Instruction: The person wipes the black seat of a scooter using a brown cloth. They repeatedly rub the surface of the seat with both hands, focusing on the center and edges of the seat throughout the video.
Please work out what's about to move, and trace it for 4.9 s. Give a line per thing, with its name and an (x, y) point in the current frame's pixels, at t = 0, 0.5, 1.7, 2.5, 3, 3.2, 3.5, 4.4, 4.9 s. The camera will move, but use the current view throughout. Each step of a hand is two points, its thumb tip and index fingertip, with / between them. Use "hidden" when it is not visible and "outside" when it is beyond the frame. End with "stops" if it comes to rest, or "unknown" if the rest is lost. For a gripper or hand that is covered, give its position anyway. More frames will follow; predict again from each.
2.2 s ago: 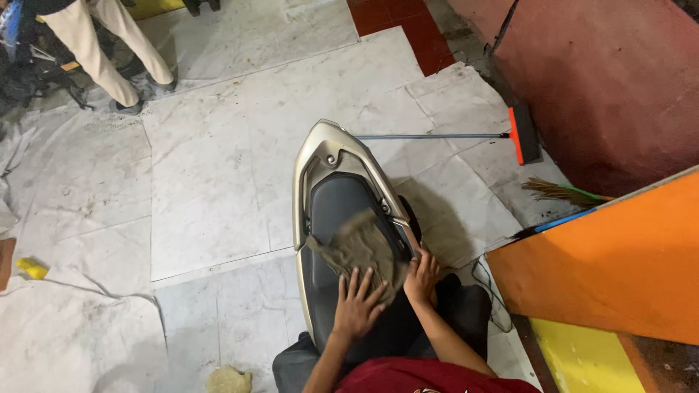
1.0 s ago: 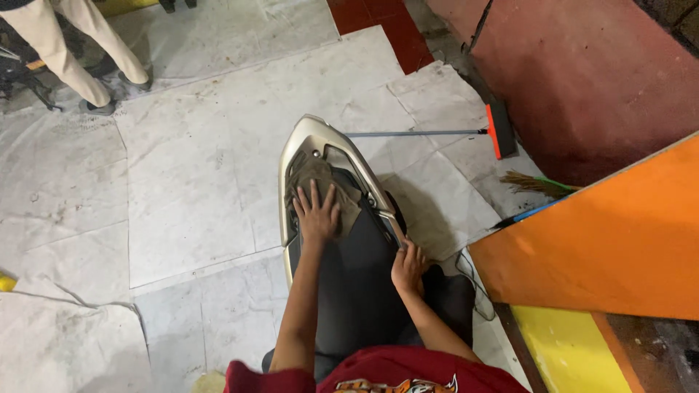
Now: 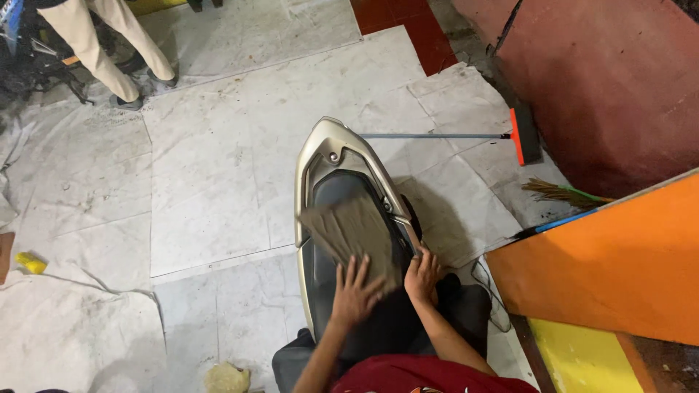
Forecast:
brown cloth: (353, 238) (342, 200) (347, 253) (348, 247) (343, 217) (349, 253) (333, 192) (333, 187) (344, 243)
left hand: (380, 289)/(382, 269) (358, 214)/(352, 196) (376, 286)/(373, 262) (373, 275)/(368, 250) (380, 274)/(373, 247) (378, 297)/(372, 272) (356, 212)/(347, 191) (362, 216)/(351, 194) (381, 259)/(370, 233)

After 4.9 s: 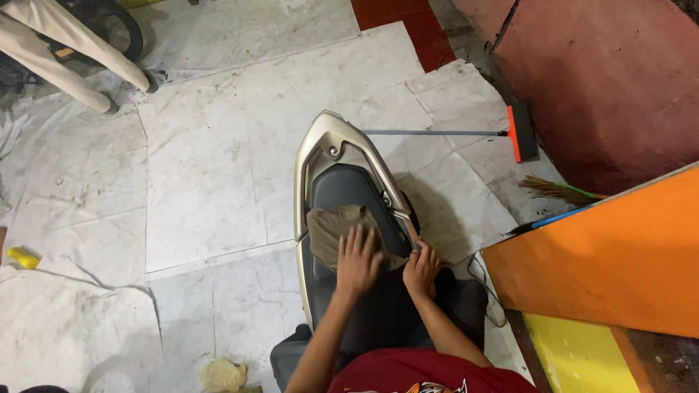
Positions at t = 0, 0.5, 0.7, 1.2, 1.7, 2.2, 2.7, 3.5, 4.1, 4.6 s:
brown cloth: (345, 237) (351, 235) (352, 245) (350, 211) (340, 191) (358, 257) (350, 228) (362, 236) (349, 203) (351, 212)
left hand: (381, 253)/(371, 227) (383, 267)/(367, 239) (385, 262)/(369, 234) (381, 245)/(363, 217) (360, 196)/(344, 173) (378, 266)/(368, 237) (379, 258)/(367, 222) (389, 277)/(379, 240) (375, 226)/(364, 201) (366, 211)/(356, 193)

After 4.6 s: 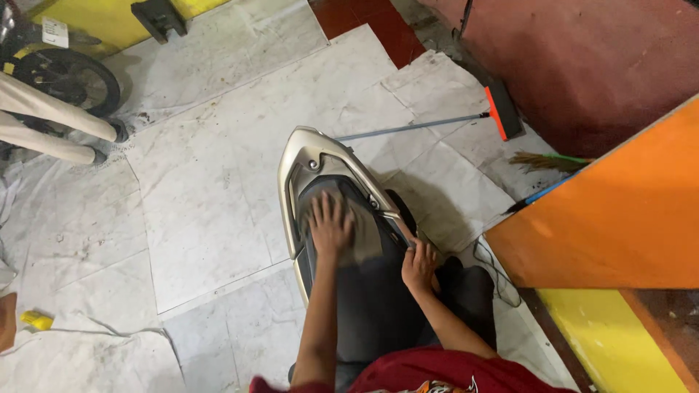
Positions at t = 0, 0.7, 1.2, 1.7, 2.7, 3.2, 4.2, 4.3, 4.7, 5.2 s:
brown cloth: (339, 223) (341, 233) (351, 258) (329, 202) (354, 261) (316, 208) (348, 267) (349, 271) (323, 211) (333, 248)
left hand: (353, 219)/(341, 203) (357, 230)/(348, 212) (384, 285)/(373, 261) (356, 219)/(343, 196) (385, 293)/(377, 267) (353, 225)/(342, 205) (381, 302)/(372, 278) (379, 302)/(373, 278) (358, 228)/(348, 208) (364, 267)/(359, 247)

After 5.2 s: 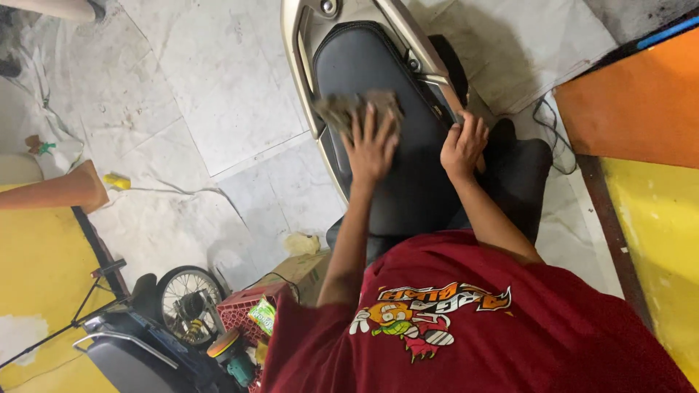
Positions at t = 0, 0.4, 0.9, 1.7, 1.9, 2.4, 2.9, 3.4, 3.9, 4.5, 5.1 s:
brown cloth: (358, 114) (362, 85) (347, 63) (341, 69) (361, 88) (337, 76) (355, 142) (347, 88) (361, 87) (381, 138) (381, 128)
left hand: (396, 137)/(390, 111) (402, 127)/(390, 101) (384, 89)/(372, 61) (388, 82)/(377, 57) (406, 124)/(395, 97) (373, 85)/(362, 62) (392, 173)/(378, 150) (396, 121)/(380, 95) (401, 111)/(394, 83) (415, 168)/(405, 142) (419, 166)/(402, 139)

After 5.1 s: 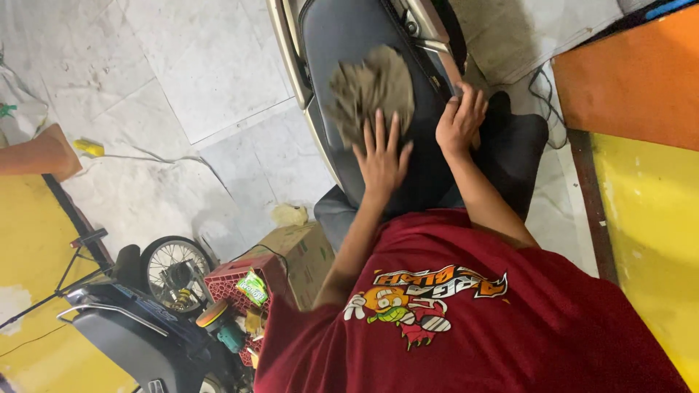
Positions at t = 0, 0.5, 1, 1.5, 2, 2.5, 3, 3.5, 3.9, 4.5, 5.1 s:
brown cloth: (371, 96) (360, 46) (382, 110) (370, 70) (341, 38) (367, 105) (365, 86) (340, 46) (363, 91) (368, 92) (372, 74)
left hand: (410, 139)/(394, 108) (394, 51)/(371, 18) (404, 116)/(395, 86) (400, 116)/(386, 86) (372, 43)/(343, 12) (400, 121)/(381, 91) (406, 141)/(388, 111) (384, 72)/(371, 41) (394, 115)/(386, 88) (407, 153)/(396, 124) (405, 104)/(380, 77)
right hand: (456, 94)/(459, 82) (457, 90)/(458, 80) (456, 95)/(458, 84) (458, 96)/(459, 87) (456, 93)/(457, 83) (455, 95)/(459, 85) (460, 117)/(469, 111) (423, 158)/(434, 167) (415, 175)/(425, 189) (408, 162)/(402, 189) (461, 96)/(468, 93)

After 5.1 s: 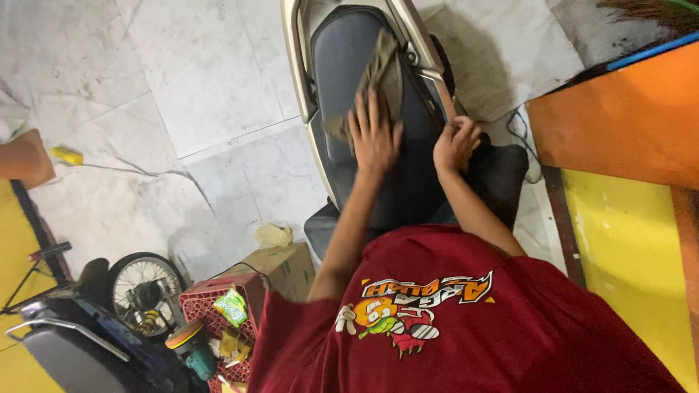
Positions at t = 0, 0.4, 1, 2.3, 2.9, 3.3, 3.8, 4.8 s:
brown cloth: (372, 93) (370, 77) (382, 119) (370, 139) (370, 100) (349, 54) (370, 115) (347, 46)
left hand: (402, 123)/(380, 96) (394, 90)/(366, 68) (415, 143)/(391, 113) (418, 178)/(411, 152) (419, 157)/(400, 124) (384, 73)/(371, 46) (409, 157)/(400, 132) (391, 69)/(380, 41)

